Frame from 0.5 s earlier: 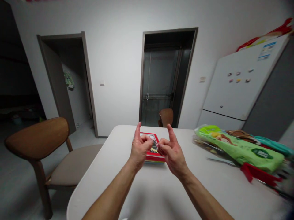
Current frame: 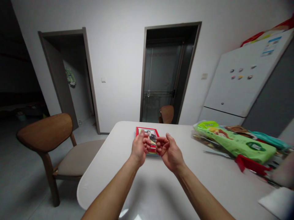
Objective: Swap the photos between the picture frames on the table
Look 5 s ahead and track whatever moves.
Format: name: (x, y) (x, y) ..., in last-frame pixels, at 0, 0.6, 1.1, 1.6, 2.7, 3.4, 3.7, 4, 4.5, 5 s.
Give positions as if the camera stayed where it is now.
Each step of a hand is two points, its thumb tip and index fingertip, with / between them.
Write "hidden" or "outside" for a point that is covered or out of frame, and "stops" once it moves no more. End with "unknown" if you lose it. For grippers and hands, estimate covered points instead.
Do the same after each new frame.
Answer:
red picture frame: (148, 139) (147, 139) (174, 159) (157, 192) (154, 191) (155, 189) (155, 188) (155, 188) (156, 191) (159, 190)
brown backing board with stand: hidden hidden (169, 157) (158, 188) (150, 189) (151, 184) (150, 182) (152, 183) (151, 179) (120, 181)
photo of couple in red dress and dark suit: (149, 137) (147, 137) hidden hidden hidden hidden hidden hidden hidden (158, 188)
left hand: (145, 130)/(150, 135) (143, 144)/(146, 153) (169, 185)/(169, 170) outside/(180, 215) (138, 188)/(137, 172) (139, 186)/(138, 172) (140, 186)/(138, 172) (140, 185)/(138, 172) (143, 177)/(142, 172) (111, 171)/(110, 175)
right hand: (165, 134)/(159, 138) (149, 151)/(149, 147) (187, 156)/(177, 149) (173, 185)/(165, 174) (154, 181)/(151, 177) (150, 167)/(148, 163) (162, 203)/(152, 195) (156, 201)/(153, 194) (158, 185)/(153, 174) (174, 182)/(172, 170)

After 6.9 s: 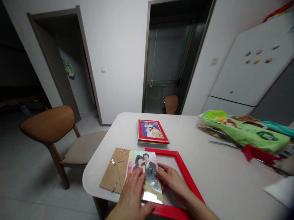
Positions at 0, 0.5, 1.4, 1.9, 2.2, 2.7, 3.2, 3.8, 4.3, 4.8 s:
red picture frame: (170, 179) (170, 179) (170, 179) (170, 179) (170, 179) (170, 179) (163, 173) (164, 172) (161, 170) (162, 171)
brown backing board with stand: (117, 170) (117, 170) (117, 170) (121, 171) (122, 173) (158, 177) (166, 172) (166, 170) (162, 168) (160, 170)
photo of couple in red dress and dark suit: (144, 175) (158, 167) (168, 175) (165, 177) (168, 178) (168, 178) hidden hidden hidden hidden
left hand: (147, 201)/(146, 174) (150, 166)/(150, 158) (161, 205)/(158, 181) (122, 202)/(122, 173) (111, 200)/(116, 178) (159, 205)/(156, 181) (167, 207)/(161, 183) (162, 211)/(159, 189) (160, 208)/(157, 192) (158, 210)/(156, 191)
right hand: (155, 168)/(152, 164) (167, 163)/(161, 158) (176, 163)/(173, 158) (165, 167)/(165, 157) (124, 192)/(124, 171) (177, 192)/(166, 178) (175, 180)/(169, 171) (178, 174)/(171, 170) (170, 197)/(161, 192) (150, 165)/(147, 168)

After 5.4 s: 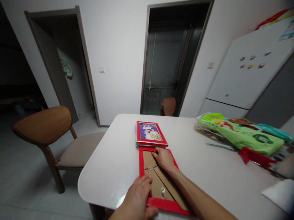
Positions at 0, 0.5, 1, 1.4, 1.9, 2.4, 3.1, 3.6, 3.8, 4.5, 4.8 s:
red picture frame: (160, 176) (163, 177) (204, 174) (221, 175) (212, 172) (215, 175) stops
red picture frame: (151, 133) (151, 133) (151, 133) (151, 133) (151, 133) (149, 137) (169, 183) (157, 188) (158, 190) (161, 187) (157, 190)
brown backing board with stand: (159, 176) (163, 176) (194, 170) hidden hidden hidden hidden hidden hidden hidden hidden
photo of couple in red dress and dark suit: hidden hidden hidden (220, 174) (211, 169) (215, 174) stops
brown backing board with stand: hidden hidden hidden hidden hidden hidden (178, 194) (161, 187) (162, 192) (167, 180) (159, 188)
left hand: (155, 216)/(154, 195) (172, 216)/(169, 195) (207, 216)/(191, 192) (209, 194)/(203, 172) (181, 172)/(173, 159) unknown
right hand: (154, 152)/(155, 155) (181, 160)/(177, 156) (188, 178)/(175, 174) (230, 168)/(222, 162) (207, 160)/(203, 155) (151, 151)/(150, 148) (186, 174)/(176, 168) (179, 185)/(174, 169) (179, 185)/(172, 170) (175, 177)/(170, 172) (161, 179)/(157, 174)

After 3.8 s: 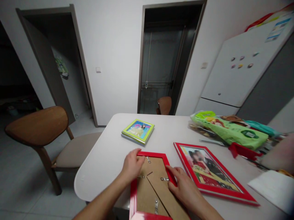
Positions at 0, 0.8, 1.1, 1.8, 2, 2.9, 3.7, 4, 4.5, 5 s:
red picture frame: (153, 186) (156, 183) (152, 186) (154, 180) (154, 178) (155, 180) (156, 180) (156, 178) (156, 174) (159, 174)
brown backing board with stand: (153, 185) (159, 174) (150, 181) (150, 178) (151, 177) (151, 178) (117, 171) (115, 173) (105, 174) (105, 174)
purple wedding photo: hidden hidden hidden hidden hidden hidden (155, 177) (155, 177) (150, 162) (138, 173)
left hand: (144, 158)/(143, 152) (144, 171)/(145, 161) (134, 174)/(139, 163) (137, 172)/(141, 158) (137, 171)/(141, 158) (138, 170)/(140, 157) (111, 160)/(112, 157) (110, 161)/(109, 153) (164, 173)/(155, 148) (121, 172)/(122, 158)
right hand: (172, 181)/(167, 167) (169, 173)/(165, 169) (155, 176)/(152, 171) (149, 158)/(147, 155) (149, 157)/(147, 154) (156, 188)/(152, 180) (169, 171)/(169, 160) (170, 169)/(170, 158) (166, 162)/(169, 151) (172, 164)/(172, 158)

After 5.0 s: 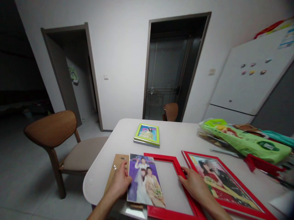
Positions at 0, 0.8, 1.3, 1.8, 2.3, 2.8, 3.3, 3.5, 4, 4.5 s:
red picture frame: (168, 183) (172, 186) (172, 186) (172, 186) (168, 184) (170, 184) (169, 183) (167, 182) (163, 180) (161, 178)
brown backing board with stand: (118, 171) (118, 171) (118, 171) (118, 171) (118, 171) (123, 178) (169, 181) (170, 179) (165, 176) (161, 173)
purple wedding photo: (145, 180) (146, 167) (151, 169) (175, 182) (168, 182) (169, 183) hidden hidden hidden hidden
left hand: (128, 177)/(129, 163) (153, 174)/(148, 161) (142, 161)/(145, 154) outside/(161, 184) outside/(153, 183) (116, 209)/(120, 186) (175, 215)/(168, 187) (170, 206)/(166, 191) outside/(159, 195) (161, 219)/(156, 199)
right hand: (181, 174)/(180, 167) (151, 164)/(147, 157) (164, 167)/(161, 158) (187, 180)/(177, 170) (178, 177)/(179, 173) (133, 199)/(129, 177) (193, 202)/(182, 186) (188, 202)/(179, 186) (172, 176)/(168, 172) (171, 194)/(161, 187)

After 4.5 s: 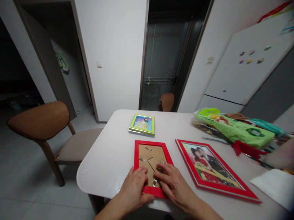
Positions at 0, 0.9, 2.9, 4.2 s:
red picture frame: (154, 166) (154, 167) (195, 157) (209, 160)
brown backing board with stand: (153, 164) (152, 166) (202, 162) hidden
purple wedding photo: hidden hidden (199, 160) (209, 159)
lime green picture frame: (143, 123) (143, 123) (143, 123) (148, 132)
left hand: (153, 203)/(149, 185) (152, 205)/(149, 185) (202, 181)/(180, 153) (150, 147)/(156, 140)
right hand: (163, 180)/(154, 174) (146, 164)/(140, 161) (198, 154)/(193, 148) (164, 137)/(162, 136)

